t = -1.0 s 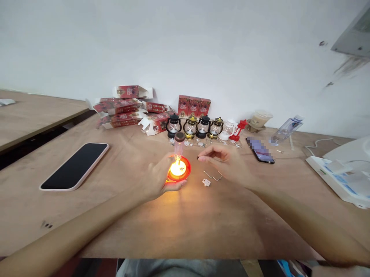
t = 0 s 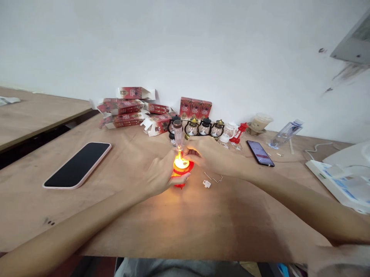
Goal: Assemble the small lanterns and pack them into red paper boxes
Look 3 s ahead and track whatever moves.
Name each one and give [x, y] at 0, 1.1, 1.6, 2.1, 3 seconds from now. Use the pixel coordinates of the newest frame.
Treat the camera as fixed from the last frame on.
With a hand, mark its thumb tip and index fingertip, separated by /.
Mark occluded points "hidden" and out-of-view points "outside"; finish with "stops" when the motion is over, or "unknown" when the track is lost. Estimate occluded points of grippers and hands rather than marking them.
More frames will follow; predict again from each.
clear-handled screwdriver: hidden [178, 136] [174, 134] [178, 136] [233, 124]
right hand: [187, 155]/[186, 160] [188, 154]/[186, 157] [187, 153]/[183, 156] [190, 154]/[186, 159] [224, 116]/[227, 126]

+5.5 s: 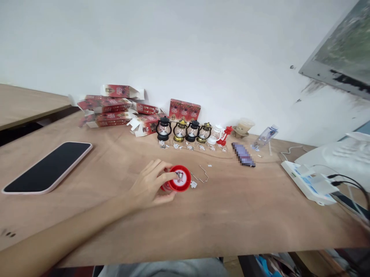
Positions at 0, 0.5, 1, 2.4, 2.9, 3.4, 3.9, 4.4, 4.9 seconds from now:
small red lantern: [178, 178] [179, 179] [176, 179] [175, 185] [174, 185] [175, 186] stops
white battery cover: [194, 185] [194, 185] [194, 185] [178, 182] stops
left hand: [173, 186]/[177, 179] [174, 186]/[177, 179] [172, 186]/[174, 178] [175, 189]/[177, 170] stops

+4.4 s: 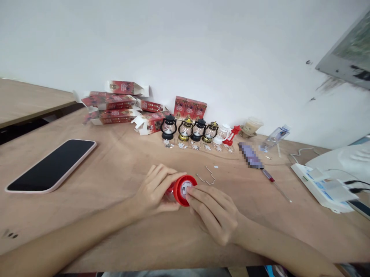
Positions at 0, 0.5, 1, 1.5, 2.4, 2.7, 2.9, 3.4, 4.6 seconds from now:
small red lantern: [182, 191] [182, 191] [182, 190] [183, 192] [186, 196] [182, 181] [181, 183] [182, 183] [188, 162]
white battery cover: [187, 189] [188, 188] [187, 188] [188, 190] [190, 196] [184, 182] [185, 183] hidden hidden
left hand: [182, 194]/[186, 175] [182, 195]/[185, 175] [182, 195]/[186, 174] [184, 198]/[186, 175] [185, 202]/[186, 179] [182, 187]/[183, 168] [184, 196]/[182, 170] [184, 198]/[183, 173] [175, 168]/[178, 161]
right hand: [193, 206]/[186, 200] [193, 203]/[187, 200] [193, 202]/[187, 198] [195, 202]/[188, 199] [185, 200]/[190, 179] [185, 192]/[184, 182] [177, 203]/[183, 183] [176, 199]/[183, 184] [187, 182]/[192, 174]

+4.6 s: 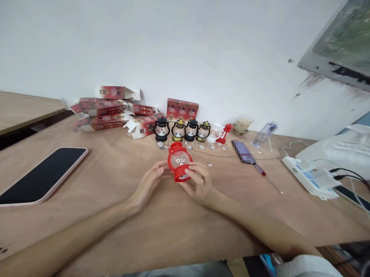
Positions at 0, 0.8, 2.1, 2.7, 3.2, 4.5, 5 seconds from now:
small red lantern: [180, 162] [162, 157] [173, 163] [175, 170] [175, 170] [176, 170] [176, 173]
metal wire handle: [200, 175] [200, 175] [204, 168] [199, 167] stops
left hand: [167, 170]/[171, 163] [167, 167]/[160, 156] [169, 169]/[163, 161] [171, 167]/[167, 168] stops
right hand: [181, 182]/[183, 174] [216, 164]/[212, 163] [211, 160]/[207, 165] [204, 159]/[201, 166] [203, 160]/[200, 166] [203, 160]/[200, 166] [201, 162]/[197, 170]

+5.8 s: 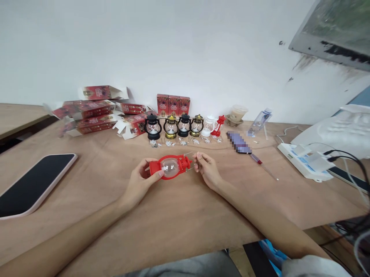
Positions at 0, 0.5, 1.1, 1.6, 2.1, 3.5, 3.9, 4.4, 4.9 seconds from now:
small red lantern: [170, 167] [141, 153] [151, 169] [157, 173] [158, 174] [158, 176] [159, 175] [159, 176] [164, 184]
metal wire handle: [190, 160] [160, 156] hidden hidden hidden hidden hidden hidden hidden
small white plastic tab: hidden hidden hidden [203, 159] [203, 159] hidden hidden [188, 162] [172, 193]
left hand: [164, 170]/[158, 164] [141, 153]/[127, 144] [158, 175]/[157, 161] [161, 179]/[168, 167] [161, 177]/[168, 168] [160, 179]/[169, 170] [160, 178]/[169, 170] [161, 182]/[166, 167] [168, 187]/[172, 170]
right hand: [197, 153]/[194, 159] [206, 159]/[202, 157] [210, 160]/[205, 161] [207, 159]/[205, 160] [206, 159]/[205, 161] [198, 165]/[198, 166] [200, 164]/[196, 163] [193, 164]/[187, 164] [180, 195]/[174, 199]

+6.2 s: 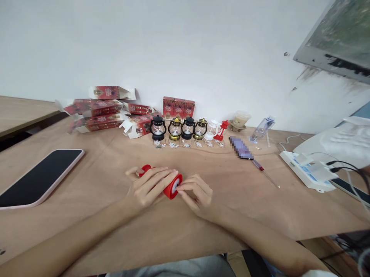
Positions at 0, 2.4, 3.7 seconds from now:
small red lantern: [168, 183] [217, 154] [215, 155]
open red paper box: [138, 127] [135, 120] [174, 180]
left hand: [170, 185]/[177, 172] [136, 117]/[133, 116] [41, 181]/[24, 170]
right hand: [182, 191]/[178, 192] [210, 166]/[221, 152] [183, 193]/[188, 181]

